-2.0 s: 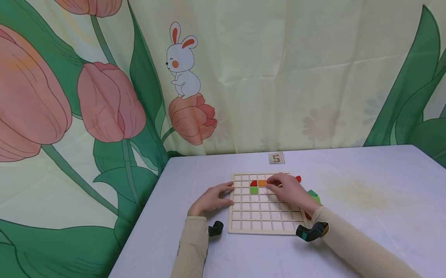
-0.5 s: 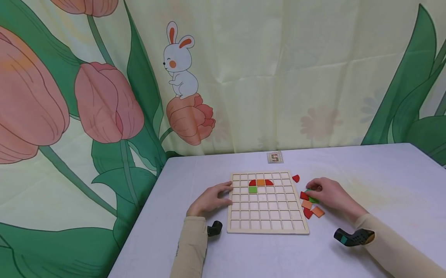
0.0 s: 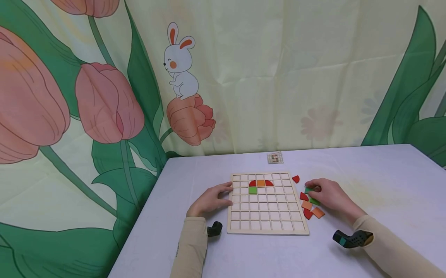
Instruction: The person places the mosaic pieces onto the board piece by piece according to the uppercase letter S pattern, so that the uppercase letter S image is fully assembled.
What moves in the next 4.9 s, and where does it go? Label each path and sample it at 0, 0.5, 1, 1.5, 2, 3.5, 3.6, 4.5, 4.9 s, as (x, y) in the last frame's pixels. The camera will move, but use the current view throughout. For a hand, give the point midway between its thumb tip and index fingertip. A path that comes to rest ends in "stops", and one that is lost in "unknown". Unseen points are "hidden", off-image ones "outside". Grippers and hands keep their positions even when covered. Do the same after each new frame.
teal quarter-circle tile: (308, 191) (307, 191) (306, 190) (283, 186) (255, 196) stops
right hand: (310, 191) (309, 192) (309, 191) (285, 187) (257, 198) stops

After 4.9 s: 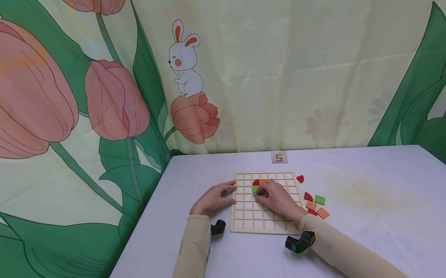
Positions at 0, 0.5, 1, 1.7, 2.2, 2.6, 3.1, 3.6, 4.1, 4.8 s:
right hand: (258, 198) (258, 198) (258, 197) (259, 197) (284, 192) (307, 193) (324, 196) (324, 204) (325, 213) (328, 216)

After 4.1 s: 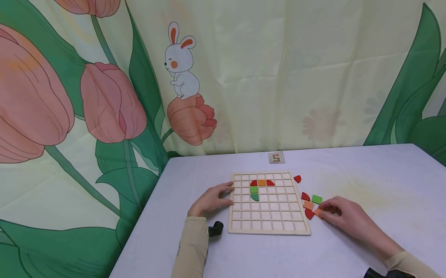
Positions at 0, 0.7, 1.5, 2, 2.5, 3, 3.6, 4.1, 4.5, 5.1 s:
orange square tile: (318, 212) (323, 213) (322, 211) (318, 207) (306, 203) (296, 200) (278, 195) (269, 197) (265, 197) (264, 197)
right hand: (322, 212) (325, 215) (323, 213) (318, 209) (306, 203) (296, 201) (278, 196) (269, 197) (265, 198) (264, 199)

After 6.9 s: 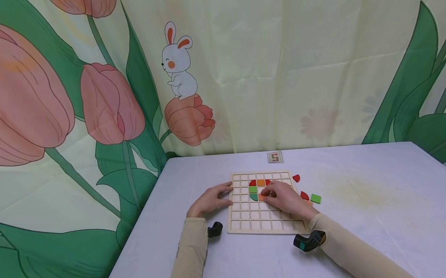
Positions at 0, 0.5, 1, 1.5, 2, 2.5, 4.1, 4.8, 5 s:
right hand: (264, 198) (264, 198) (264, 198) (266, 195) (291, 192) (312, 202) (327, 201) (318, 199) (311, 193)

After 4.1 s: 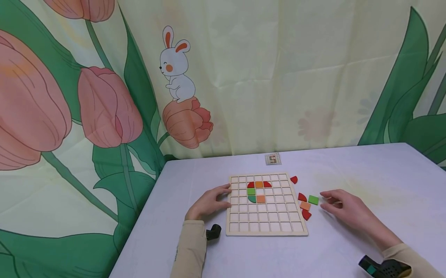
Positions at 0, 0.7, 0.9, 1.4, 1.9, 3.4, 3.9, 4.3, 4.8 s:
red quarter-circle tile: (294, 180) (294, 180) (294, 180) (294, 179) (298, 183) (272, 198) (268, 199) stops
right hand: (324, 202) (315, 200) (309, 194) (297, 180) (300, 184) (273, 199) (269, 201) stops

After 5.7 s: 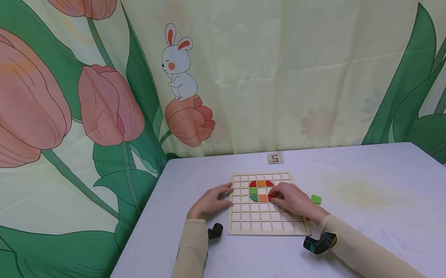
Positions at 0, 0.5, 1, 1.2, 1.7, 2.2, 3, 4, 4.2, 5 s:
light green square tile: (316, 199) (316, 199) (316, 199) (316, 199) (316, 199) (316, 199) (316, 198) (286, 200) (281, 201) (273, 206)
right hand: (273, 199) (293, 194) (324, 199) (326, 201) (319, 199) (317, 200) (317, 200) (287, 201) (282, 203) (275, 208)

